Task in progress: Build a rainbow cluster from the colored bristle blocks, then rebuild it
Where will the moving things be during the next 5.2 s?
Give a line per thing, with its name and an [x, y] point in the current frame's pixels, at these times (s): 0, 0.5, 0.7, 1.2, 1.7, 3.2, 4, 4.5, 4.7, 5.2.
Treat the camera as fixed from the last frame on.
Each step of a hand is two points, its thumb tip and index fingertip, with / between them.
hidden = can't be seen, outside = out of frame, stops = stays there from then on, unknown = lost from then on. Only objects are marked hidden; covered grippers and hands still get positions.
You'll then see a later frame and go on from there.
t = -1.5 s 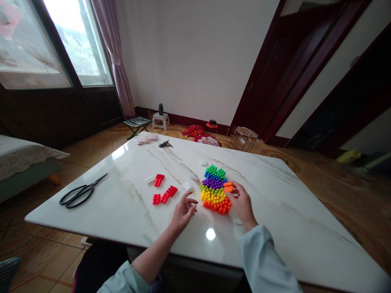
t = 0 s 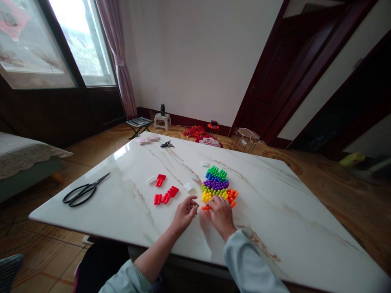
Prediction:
orange bristle block: [206, 208] [199, 205] [200, 205] [246, 189] [235, 188] stops
orange bristle block: [217, 209] [217, 209] [217, 209] [217, 209] [217, 209] [217, 210] [201, 212] [202, 209] [203, 211] [248, 203]
left hand: [198, 205]/[198, 199] [198, 204]/[197, 200] [199, 206]/[196, 201] [200, 207]/[199, 207] [199, 205]/[199, 207] [200, 206]/[199, 209] [201, 208]/[204, 207] [202, 211]/[201, 205] [202, 212]/[202, 207] [201, 208]/[202, 209]
right hand: [210, 206]/[207, 207] [206, 204]/[204, 199] [201, 209]/[201, 204] [247, 192]/[247, 191] [238, 188]/[236, 188] [220, 209]/[218, 208] [204, 209]/[203, 208] [201, 215]/[203, 207] [201, 217]/[203, 204] [245, 205]/[249, 199]

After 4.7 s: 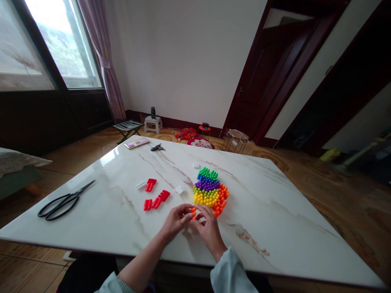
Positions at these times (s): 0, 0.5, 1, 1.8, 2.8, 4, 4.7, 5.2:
orange bristle block: [194, 213] [238, 201] [230, 205] [226, 202] [224, 199] stops
orange bristle block: [217, 212] [217, 212] [217, 212] [217, 212] [220, 213] [230, 199] stops
right hand: [193, 219]/[194, 206] [235, 203]/[239, 197] [229, 209]/[231, 199] [228, 205]/[229, 202] [213, 211]/[223, 207] [231, 203]/[231, 195] [217, 212]/[222, 217] [200, 217]/[203, 222]

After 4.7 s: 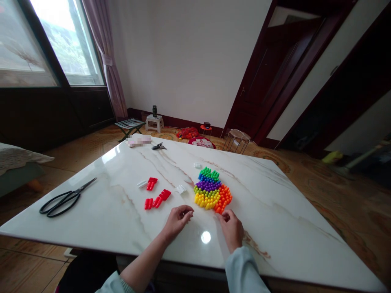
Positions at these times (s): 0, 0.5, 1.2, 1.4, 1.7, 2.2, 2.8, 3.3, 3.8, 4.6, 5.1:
red bristle block: [148, 203] [148, 203] hidden hidden hidden hidden [168, 206] [179, 198] [179, 212] [192, 207] [194, 206]
red bristle block: [158, 201] [158, 201] [158, 201] [160, 199] [161, 201] [190, 216] [195, 212] [195, 211] [198, 211] [200, 209] [202, 207]
left hand: [192, 212]/[194, 213] [192, 212]/[194, 214] [163, 204]/[159, 190] [160, 203]/[162, 193] [157, 205]/[162, 199] [184, 217]/[188, 217] [167, 193]/[173, 193] [181, 199]/[178, 191] [179, 211]/[183, 209] [189, 209]/[191, 205] [191, 208]/[191, 202]
right hand: [218, 213]/[223, 218] [201, 218]/[204, 223] [193, 213]/[193, 217] [193, 213]/[193, 217] [193, 213]/[193, 217] [190, 216]/[187, 214] [193, 213]/[193, 212] [194, 211]/[194, 210] [198, 210]/[196, 210] [200, 209]/[200, 206] [203, 209]/[205, 204]

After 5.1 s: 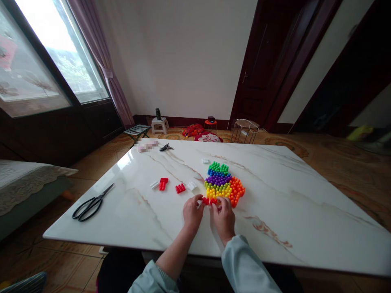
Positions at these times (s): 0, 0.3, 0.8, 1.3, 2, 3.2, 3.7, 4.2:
red bristle block: [162, 186] [162, 186] [162, 186] [161, 186] [168, 198] [223, 207] [219, 206] [216, 207]
left hand: [203, 203]/[203, 198] [202, 204]/[203, 200] [200, 204]/[202, 200] [165, 188]/[168, 180] [168, 201]/[168, 194] [197, 210]/[201, 209] [197, 210]/[200, 202] [200, 205]/[204, 197]
right hand: [215, 203]/[217, 198] [216, 203]/[215, 201] [218, 203]/[216, 204] [208, 209]/[206, 211] [208, 212]/[205, 211] [222, 209]/[222, 205] [221, 208]/[222, 203] [217, 208]/[217, 205]

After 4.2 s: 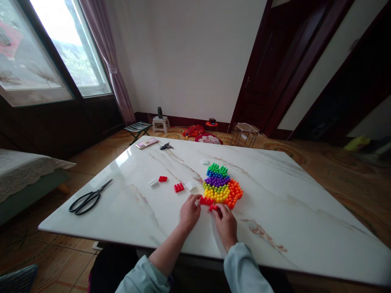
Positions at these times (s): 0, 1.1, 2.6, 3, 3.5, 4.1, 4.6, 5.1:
red bristle block: [179, 187] [182, 193] [194, 217] [209, 215] [218, 206] stops
red bristle block: [213, 208] [202, 205] stops
red bristle block: [163, 179] [172, 187] [182, 210] [183, 210] [182, 211] [181, 206] [202, 216] [220, 210]
left hand: [198, 205]/[202, 197] [184, 196]/[183, 189] [186, 210]/[189, 208] [186, 211]/[189, 209] [186, 211]/[189, 210] [187, 207]/[189, 202] [199, 213]/[204, 204] [201, 215]/[207, 213]
right hand: [215, 209]/[215, 206] [205, 206]/[206, 208] [194, 220]/[196, 213] [206, 217]/[207, 215] [224, 209]/[221, 208] [219, 210]/[219, 206] [201, 221]/[201, 216] [221, 213]/[222, 210]

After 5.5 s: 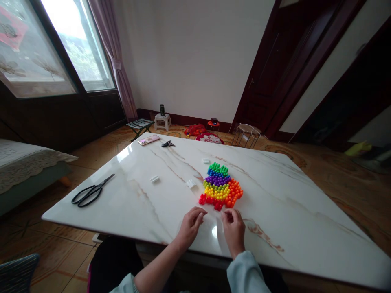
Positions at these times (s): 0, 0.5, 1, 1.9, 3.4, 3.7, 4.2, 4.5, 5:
wide white bristle block: [191, 183] [191, 183] [190, 187] [186, 195] [201, 185] stops
narrow white bristle block: [155, 179] [155, 179] [155, 179] [155, 179] [155, 179] [155, 179] [157, 182] [167, 186] [189, 188]
left hand: [204, 213]/[208, 215] [195, 202]/[200, 199] [190, 191]/[194, 186] [186, 197]/[191, 193] [200, 190]/[202, 183] [193, 189]/[197, 180] [156, 187]/[161, 180] [165, 190]/[170, 186] [189, 190]/[190, 189]
right hand: [223, 211]/[223, 213] [205, 218]/[204, 218] [206, 219]/[205, 217] [202, 210]/[200, 209] stops

